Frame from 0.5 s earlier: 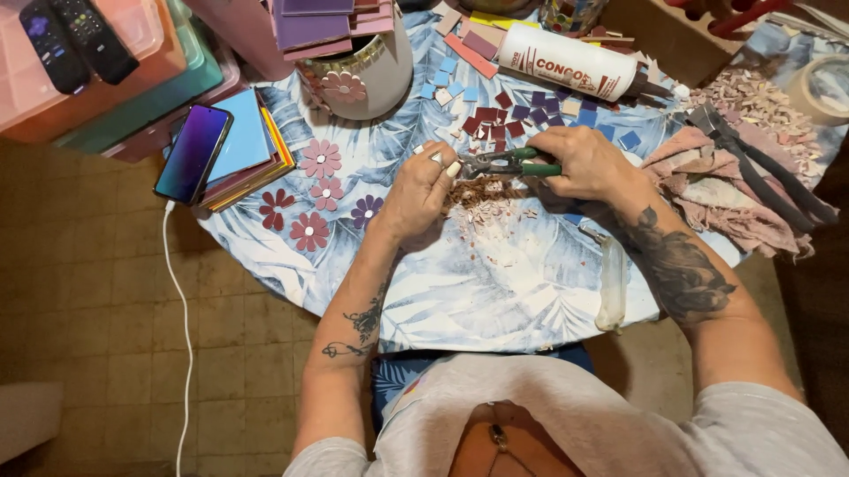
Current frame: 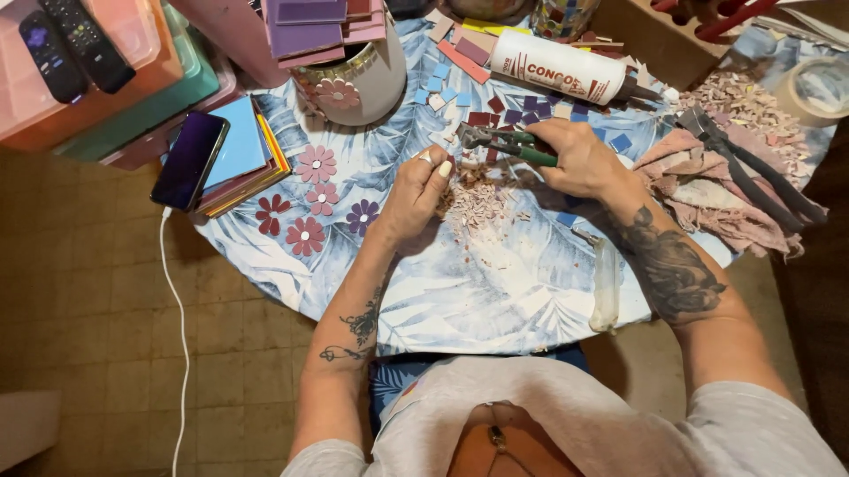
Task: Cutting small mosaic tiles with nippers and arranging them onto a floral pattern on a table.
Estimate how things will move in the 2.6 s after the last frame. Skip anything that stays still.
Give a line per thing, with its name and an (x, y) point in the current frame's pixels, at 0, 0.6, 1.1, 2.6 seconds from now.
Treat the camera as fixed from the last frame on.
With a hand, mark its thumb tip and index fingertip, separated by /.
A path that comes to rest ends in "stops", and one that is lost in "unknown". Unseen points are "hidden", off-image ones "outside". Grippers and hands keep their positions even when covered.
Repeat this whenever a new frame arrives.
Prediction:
green-handled tile nippers: (504, 142) (498, 156) (497, 163) (498, 166)
right hand: (532, 160)/(526, 137) (525, 172)/(516, 145) (530, 180)/(514, 149) (523, 170)/(518, 158)

